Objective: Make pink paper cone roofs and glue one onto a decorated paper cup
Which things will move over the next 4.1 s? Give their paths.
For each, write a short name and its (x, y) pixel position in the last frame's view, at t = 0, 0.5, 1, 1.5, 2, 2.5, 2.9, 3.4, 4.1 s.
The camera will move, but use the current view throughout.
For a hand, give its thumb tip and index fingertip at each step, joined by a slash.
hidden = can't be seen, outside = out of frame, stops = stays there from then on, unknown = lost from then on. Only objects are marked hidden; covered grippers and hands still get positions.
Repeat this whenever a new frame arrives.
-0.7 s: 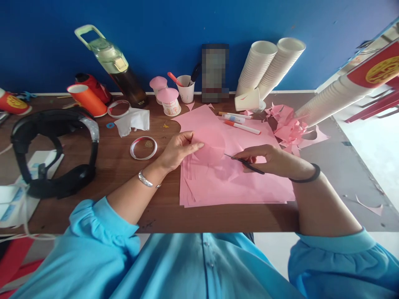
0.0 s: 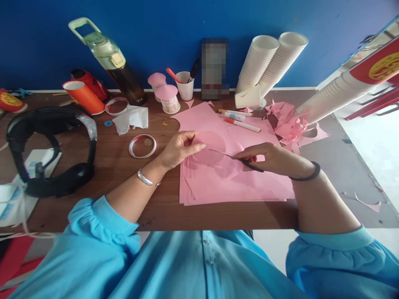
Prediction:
pink paper circle: (209, 147) (210, 147) (210, 147) (210, 148) (205, 136) (213, 136) (217, 144) (214, 158) (217, 165)
black-handled scissors: (238, 159) (239, 159) (239, 159) (241, 159) (260, 142) (262, 143) stops
left hand: (207, 147)/(200, 149) (207, 146)/(199, 148) (207, 146)/(200, 149) (207, 144)/(199, 148) (203, 136)/(201, 134) (204, 136)/(197, 145) (211, 143)/(206, 149) (216, 152)/(207, 156) (219, 155)/(209, 160)
right hand: (241, 166)/(231, 159) (242, 164)/(231, 159) (243, 163)/(231, 158) (247, 161)/(235, 157) (268, 146)/(262, 139) unknown

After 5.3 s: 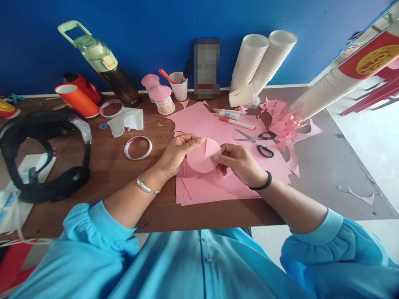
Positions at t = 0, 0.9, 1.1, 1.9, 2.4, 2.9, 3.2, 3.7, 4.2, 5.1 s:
pink paper circle: (204, 155) (199, 167) (198, 167) (201, 167) (196, 168) stops
glue tube with blue label: (229, 115) (229, 115) (229, 115) (229, 115) (210, 130) (200, 149) (199, 149) (199, 149) (198, 145) (219, 141)
left hand: (204, 139)/(200, 146) (203, 164)/(206, 153) (202, 162)/(204, 149) (202, 179)/(205, 174) (200, 144)/(196, 119) (199, 153)/(198, 148) (195, 152)/(195, 149) (195, 152)/(195, 149) (195, 152)/(195, 144) (180, 144)/(182, 137)
right hand: (211, 157)/(217, 162) (224, 157)/(223, 160) (223, 162)/(221, 162) unknown

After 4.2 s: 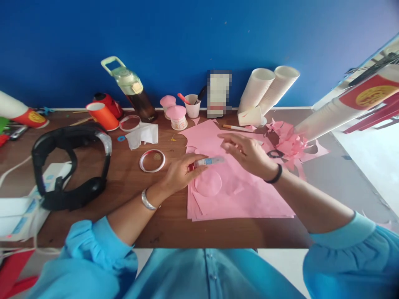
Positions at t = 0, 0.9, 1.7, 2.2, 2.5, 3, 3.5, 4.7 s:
glue tube with blue label: (211, 161) (232, 159) (225, 165) (224, 172) stops
left hand: (208, 168)/(207, 160) (192, 159)/(193, 152) (220, 172)/(216, 158) (221, 175)/(220, 170) (223, 176)/(217, 170) (222, 176)/(218, 170) (223, 181)/(220, 169) (205, 178)/(208, 175)
right hand: (221, 143)/(217, 138) (243, 159)/(235, 159) (235, 167)/(227, 162) (237, 164)/(235, 181) (233, 171)/(230, 171) (234, 171)/(227, 175) (236, 168)/(229, 172) (221, 170)/(223, 170)

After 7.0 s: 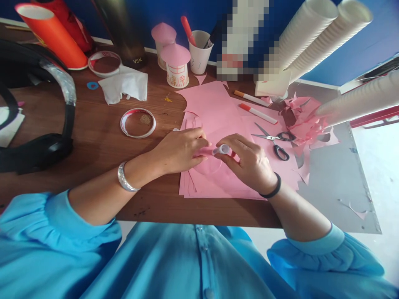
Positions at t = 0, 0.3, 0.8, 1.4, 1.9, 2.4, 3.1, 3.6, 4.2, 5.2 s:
glue tube with blue label: (221, 149) (222, 149) (231, 145) (220, 150) (221, 148) (219, 152) (237, 141) (222, 151) (227, 149) (243, 137)
right hand: (217, 152)/(216, 149) (216, 151)/(218, 149) (228, 145)/(227, 144) (217, 150)/(216, 150) (218, 150)/(218, 148) (217, 152)/(216, 150) (229, 145)/(226, 142) (222, 151)/(218, 151) (224, 149)/(221, 146) (239, 139)/(241, 133)

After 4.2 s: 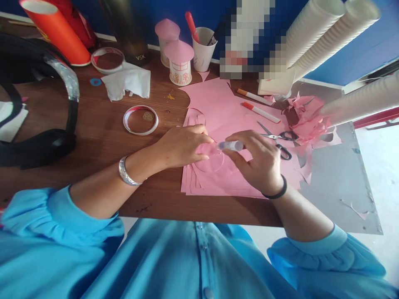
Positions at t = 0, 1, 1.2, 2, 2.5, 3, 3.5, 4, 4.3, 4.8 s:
glue tube with blue label: (231, 146) (248, 134) (250, 129) (238, 140) (235, 140) (234, 140) (234, 140) (237, 139) (276, 117) (274, 114)
left hand: (207, 155)/(211, 145) (206, 154)/(210, 144) (208, 150)/(212, 140) (229, 146)/(223, 140) (228, 147)/(222, 141) (230, 147)/(220, 141) (228, 148)/(220, 140) (227, 152)/(220, 132) (207, 155)/(211, 135) (200, 163)/(209, 139)
right hand: (227, 147)/(224, 143) (243, 137)/(245, 131) (250, 135)/(248, 128) (241, 146)/(239, 140) (241, 145)/(233, 141) (237, 148)/(236, 139) (236, 147)/(233, 140) (241, 145)/(236, 140) (272, 125)/(272, 119) (237, 149)/(237, 141)

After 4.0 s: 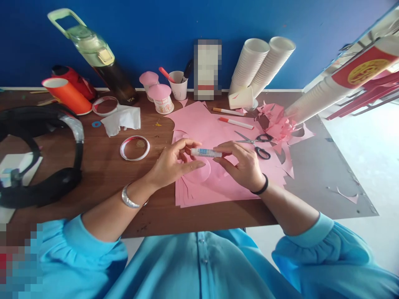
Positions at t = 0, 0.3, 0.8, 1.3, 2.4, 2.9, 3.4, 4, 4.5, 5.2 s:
pink paper circle: (197, 169) (197, 169) (197, 165) (205, 164) (202, 160) (205, 162) (206, 163) (207, 158) (204, 159) (206, 169)
glue tube with blue label: (206, 153) (240, 128) stops
left hand: (206, 163)/(200, 148) (195, 168)/(195, 151) (191, 177)/(195, 154) (192, 175)/(192, 156) (198, 153)/(191, 159) (204, 160)/(194, 164) (203, 161)/(195, 166) (216, 170)/(208, 164) (211, 166)/(205, 166) (210, 176)/(205, 174)
right hand: (217, 156)/(213, 152) (244, 133)/(243, 129) (220, 158)/(219, 152) (208, 174)/(208, 159) (207, 157)/(214, 162) (209, 157)/(216, 160) (209, 158)/(214, 154) (214, 153)/(217, 148) (211, 156)/(213, 151) (208, 161)/(212, 168)

